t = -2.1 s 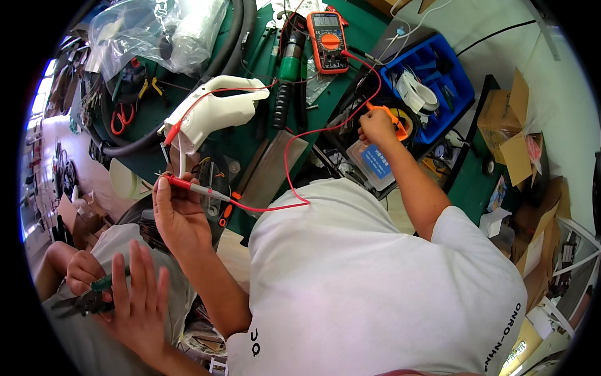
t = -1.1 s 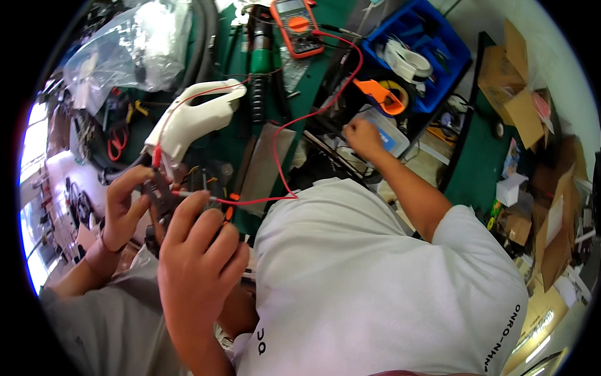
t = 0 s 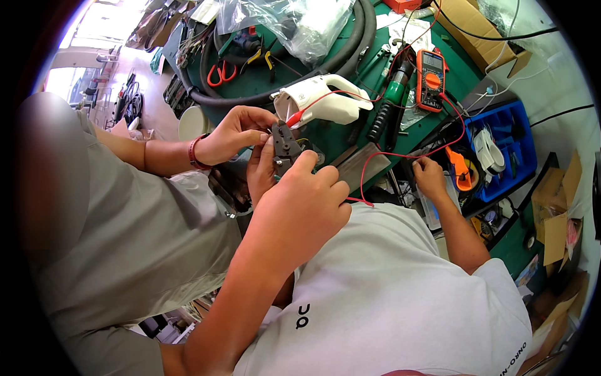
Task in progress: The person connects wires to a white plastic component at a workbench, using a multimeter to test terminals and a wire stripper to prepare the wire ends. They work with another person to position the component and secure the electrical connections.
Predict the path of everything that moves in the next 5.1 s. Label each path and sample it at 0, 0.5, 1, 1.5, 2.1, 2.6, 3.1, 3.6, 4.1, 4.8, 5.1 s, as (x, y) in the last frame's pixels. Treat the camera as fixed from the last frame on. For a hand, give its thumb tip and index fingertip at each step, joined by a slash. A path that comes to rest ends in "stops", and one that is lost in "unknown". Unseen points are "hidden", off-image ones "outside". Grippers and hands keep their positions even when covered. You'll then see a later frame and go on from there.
red multimeter probe: hidden hidden hidden hidden hidden hidden (289, 141) (304, 138) (305, 150) (283, 162) (272, 162)
white cable with thin colored wires: hidden hidden hidden hidden hidden hidden hidden hidden (294, 128) (285, 132) (276, 132)
left hand: (319, 208)/(317, 213) (315, 206)/(311, 210) (316, 206)/(315, 213) (301, 213)/(303, 218) (312, 210)/(312, 209) (289, 183)/(272, 174) (261, 119)/(269, 116) (274, 123)/(275, 116) (271, 129)/(277, 124) (249, 141)/(257, 137) (239, 140)/(249, 136)
right hand: (415, 163)/(416, 164) (411, 167)/(413, 167) (404, 162)/(405, 161) (306, 204)/(297, 185) (310, 203)/(301, 191) (306, 171)/(294, 149) (306, 179)/(303, 168) (319, 166)/(317, 167) (325, 170)/(325, 171) (423, 157)/(421, 155) (466, 168)/(461, 167)

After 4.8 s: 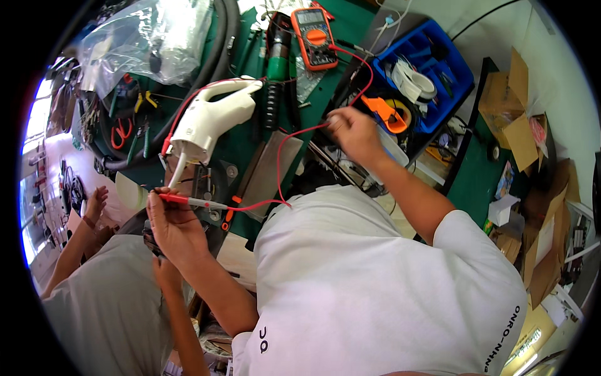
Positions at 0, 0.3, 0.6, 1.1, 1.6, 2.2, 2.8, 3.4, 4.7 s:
red multimeter probe: (191, 201) (184, 204) (179, 203) (178, 200) (204, 190) (210, 188) stops
black multimeter probe: (354, 47) (354, 47) (354, 47) (354, 47) (375, 28) (215, 154) (213, 155) (216, 155) (212, 158)
left hand: (151, 199)/(156, 192) (146, 202)/(152, 192) (143, 200)/(149, 190) (144, 198)/(149, 188) (161, 186)/(165, 182) (177, 175)/(181, 172) (176, 178)/(180, 175) (177, 181)/(178, 177) (174, 188)/(176, 182)
right hand: (334, 120)/(332, 119) (391, 108)/(386, 110) (379, 119)/(375, 125) (380, 72)/(384, 59) (390, 52)/(389, 44) (250, 151)/(236, 138) (246, 155)/(232, 142) stops

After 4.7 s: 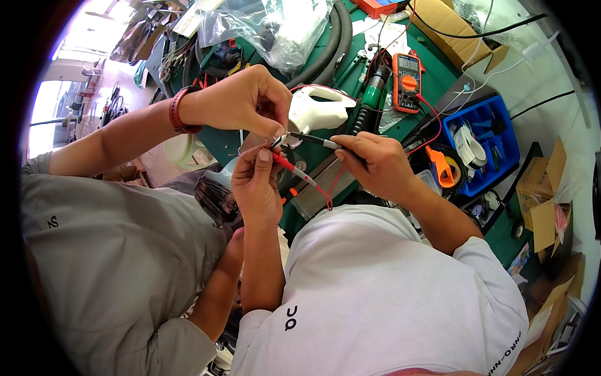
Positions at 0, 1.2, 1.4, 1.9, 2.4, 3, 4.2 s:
red multimeter probe: (293, 169) (285, 177) (282, 178) (284, 181) (286, 179) (291, 181) (291, 176)
black multimeter probe: (321, 142) (310, 148) (303, 147) (299, 148) (302, 148) (302, 150) (307, 154)
left hand: (263, 152)/(266, 147) (254, 156)/(254, 153) (252, 156)/(253, 154) (256, 161)/(256, 161) (261, 160)/(261, 160) (273, 159)/(273, 157) (280, 166)/(279, 161)
right hand: (341, 153)/(336, 139) (321, 163)/(318, 148) (315, 160)/(311, 150) (311, 160)/(302, 149) (309, 160)/(305, 149) (308, 156)/(294, 140) (318, 161)/(299, 147)

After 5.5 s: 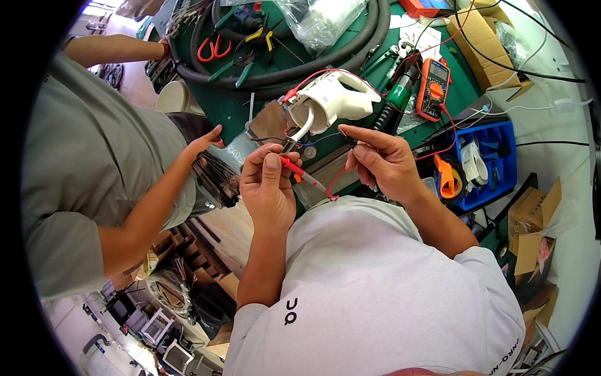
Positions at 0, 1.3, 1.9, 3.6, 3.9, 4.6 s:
red multimeter probe: (300, 173) (324, 177) (327, 174) hidden hidden hidden
left hand: (269, 157)/(274, 149) (317, 165)/(318, 156) (321, 166)/(319, 158) (336, 167)/(335, 159) (336, 167)/(333, 158) (329, 173)/(323, 162)

